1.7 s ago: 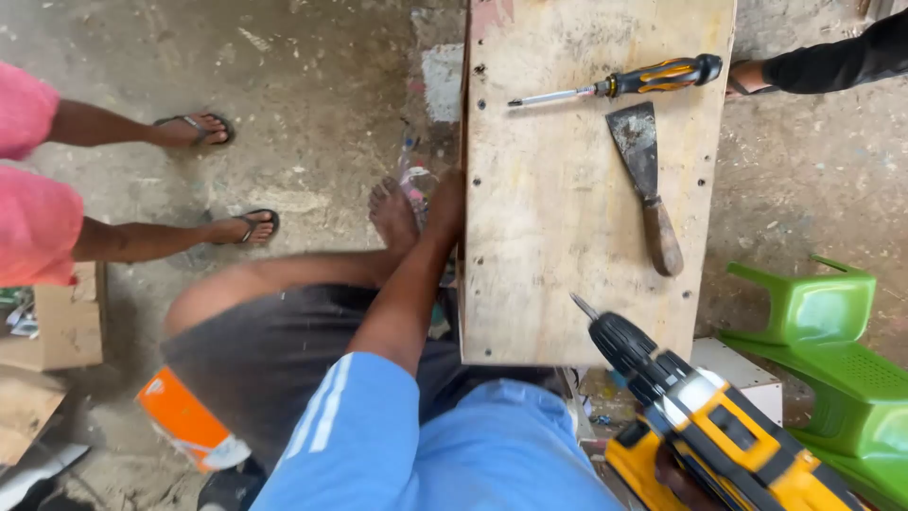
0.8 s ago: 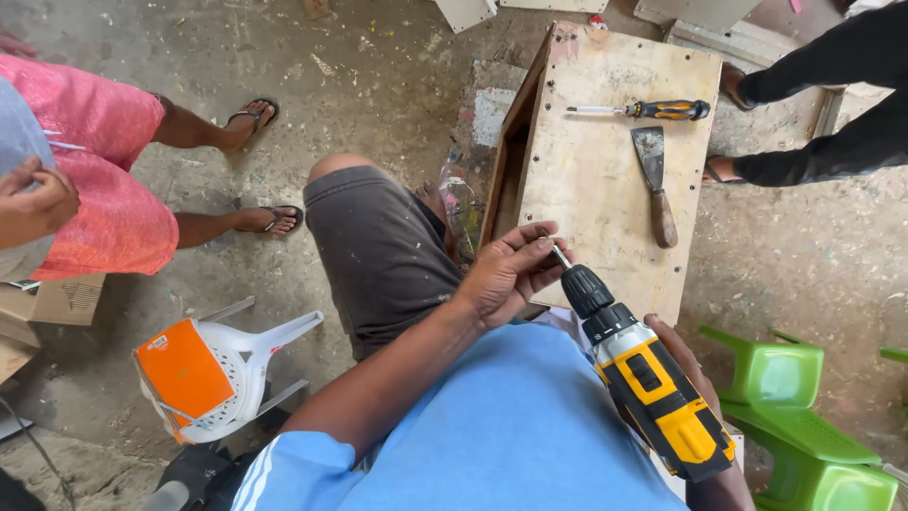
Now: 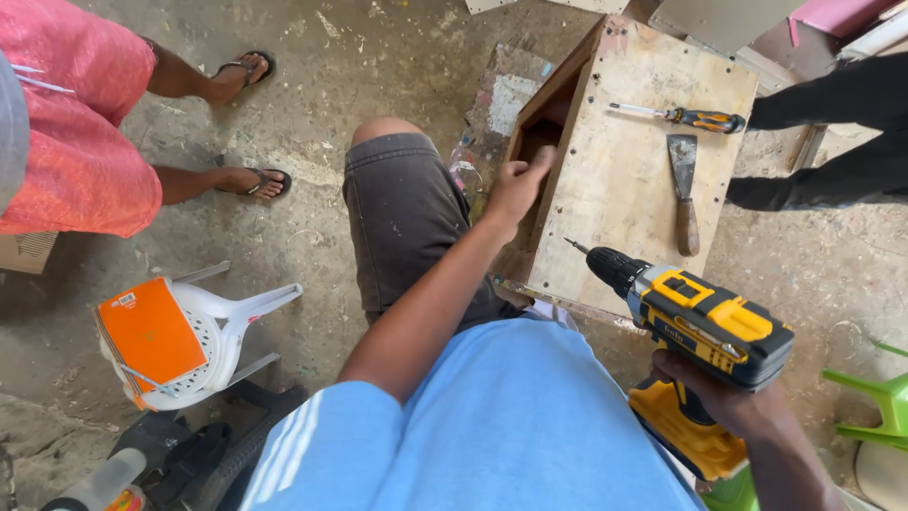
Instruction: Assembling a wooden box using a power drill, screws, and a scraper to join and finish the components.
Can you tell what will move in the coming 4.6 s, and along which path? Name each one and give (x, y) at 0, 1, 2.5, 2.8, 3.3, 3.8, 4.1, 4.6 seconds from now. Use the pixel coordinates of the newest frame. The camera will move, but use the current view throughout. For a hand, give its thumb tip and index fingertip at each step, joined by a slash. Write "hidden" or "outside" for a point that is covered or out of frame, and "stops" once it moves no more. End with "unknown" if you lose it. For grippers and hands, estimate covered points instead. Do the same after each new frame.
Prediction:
yellow and black cordless drill: (702, 324) (727, 301) (680, 242) (670, 242) (678, 235) (684, 221) (680, 214) (672, 221)
small dark screw: (570, 241) hidden (564, 221) stops
left hand: (549, 152)/(520, 187) (564, 212)/(563, 222) (563, 225)/(590, 214) (555, 175)/(561, 159) (592, 166)/(558, 168) (555, 211)/(576, 214) (566, 233)/(566, 225) (566, 237)/(570, 233)
right hand: (660, 363)/(666, 339) (686, 333)/(689, 314) (661, 292)/(649, 277) (657, 291)/(642, 268) (676, 286)/(647, 247) (676, 271)/(647, 230) (674, 271)/(642, 243) (673, 276)/(635, 238)

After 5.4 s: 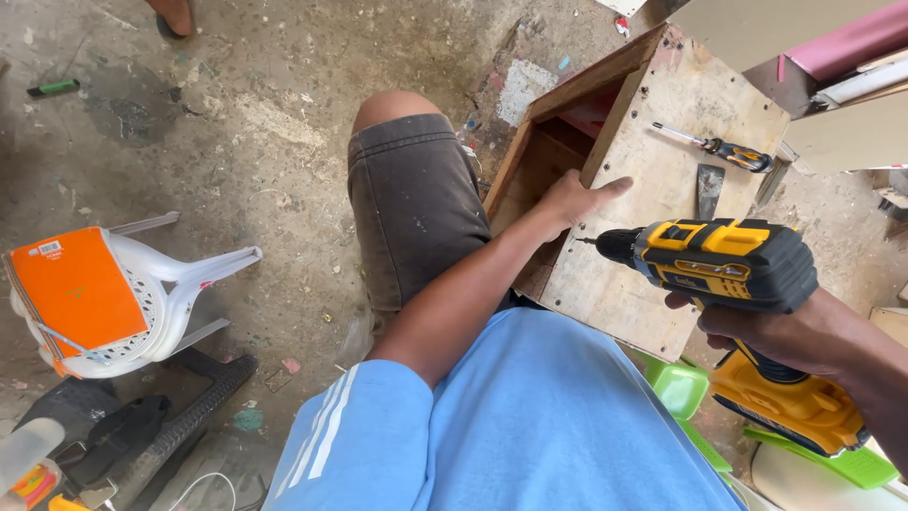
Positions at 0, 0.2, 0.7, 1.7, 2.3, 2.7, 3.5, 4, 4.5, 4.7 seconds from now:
left hand: (628, 178)/(572, 167) (627, 180)/(577, 172) (626, 182)/(580, 178) stops

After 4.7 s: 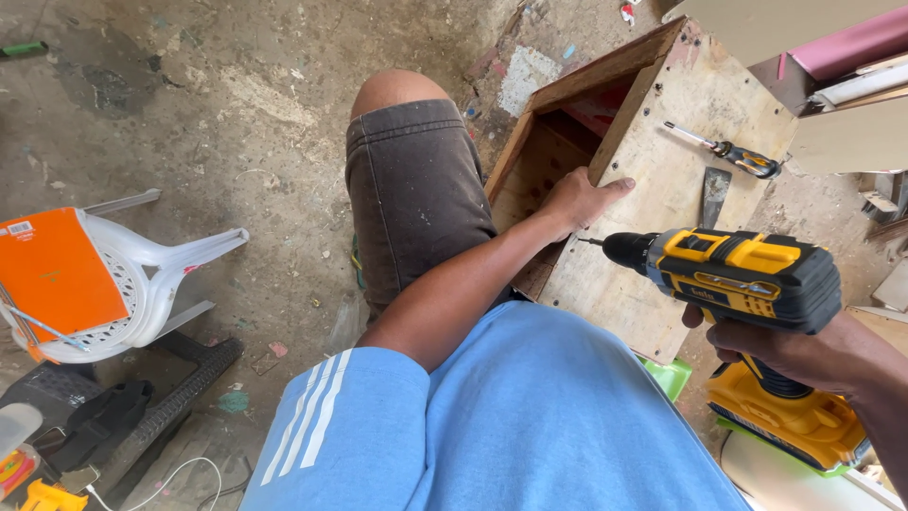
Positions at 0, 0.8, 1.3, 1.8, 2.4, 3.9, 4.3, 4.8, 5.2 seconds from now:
right hand: (713, 333)/(684, 292) (707, 340)/(696, 288) (713, 339)/(693, 294) (697, 331)/(702, 314) (704, 343)/(681, 299) (711, 335)/(685, 288) stops

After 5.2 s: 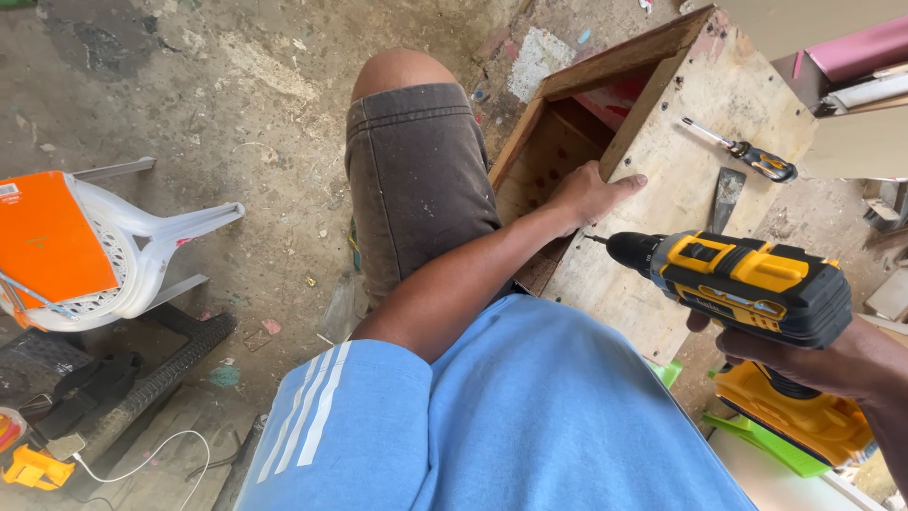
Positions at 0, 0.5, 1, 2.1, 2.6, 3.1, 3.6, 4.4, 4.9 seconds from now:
yellow and black cordless drill: (742, 287) (747, 273) (744, 270) (742, 277) (729, 281) (728, 280) (723, 284) (718, 278) (706, 286)
right hand: (721, 342)/(692, 295) (728, 335)/(696, 290) (727, 332)/(692, 283) (730, 336)/(706, 293) (721, 337)/(698, 290) (723, 336)/(693, 296) (716, 332)/(680, 240) (720, 327)/(674, 233) (712, 320)/(668, 237)

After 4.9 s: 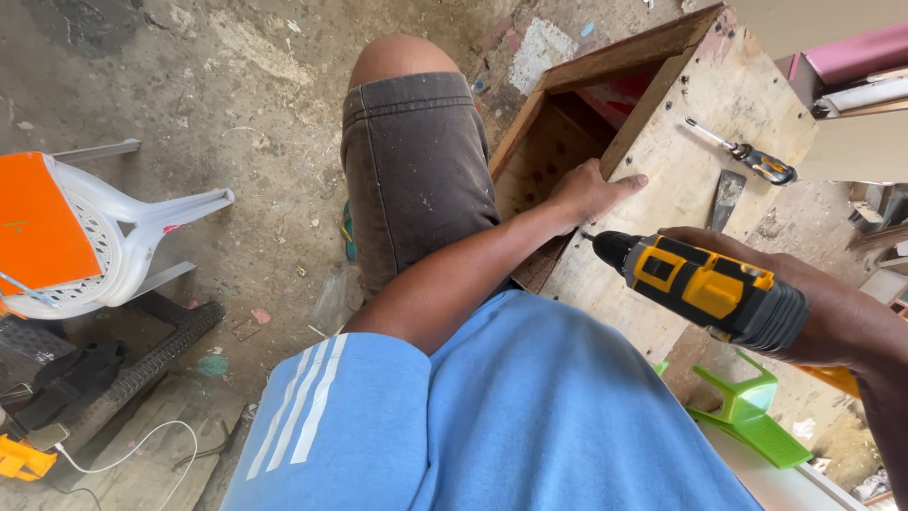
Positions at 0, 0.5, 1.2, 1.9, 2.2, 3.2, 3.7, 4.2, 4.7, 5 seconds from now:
yellow and black cordless drill: (705, 288) (704, 284) (703, 282) (722, 264) (721, 266) (718, 270) (716, 257) (721, 262) (719, 266) (722, 271)
right hand: (710, 322)/(669, 238) (707, 318)/(668, 235) (709, 314)/(658, 230) (689, 317)/(664, 281) (700, 318)/(681, 278) (694, 321)/(710, 216) (697, 315)/(681, 218) (690, 313)/(674, 276) (685, 313)/(676, 290) (691, 321)/(678, 280)

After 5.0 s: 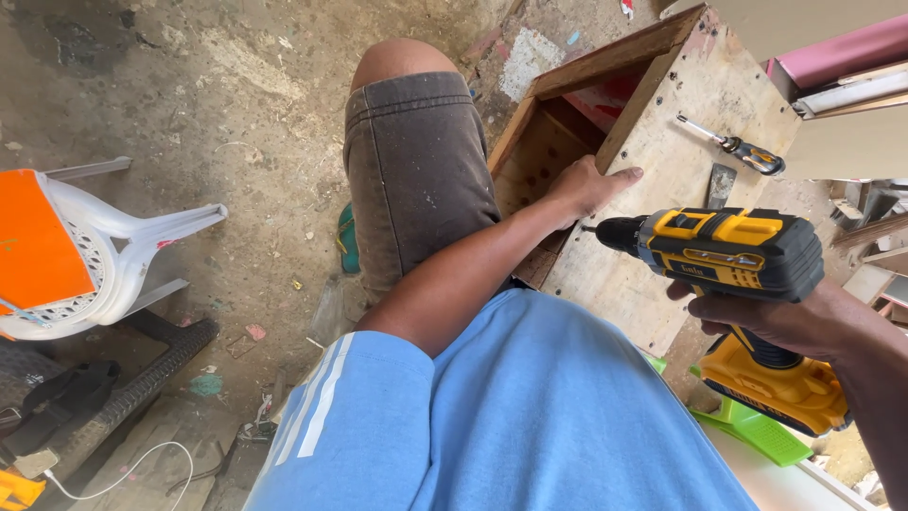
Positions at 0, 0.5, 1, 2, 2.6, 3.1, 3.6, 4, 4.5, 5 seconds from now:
yellow and black cordless drill: (721, 255) (728, 248) (738, 247) (737, 252) (763, 325) (716, 356) (752, 273) (741, 250) (718, 243) (732, 209)
left hand: (643, 170)/(592, 159) (642, 169)/(593, 158) (644, 170)/(595, 160) (645, 161)/(587, 153) (580, 232)/(591, 219) (573, 234)/(570, 188) (593, 255)/(563, 229) stops
right hand: (693, 306)/(677, 267) (693, 301)/(689, 285) (699, 299)/(695, 291) (701, 300)/(695, 292) (713, 359)/(730, 312) (685, 375)/(735, 307) (719, 324)/(709, 313) (716, 307)/(703, 298) (716, 301)/(690, 259) (720, 280)/(702, 264)

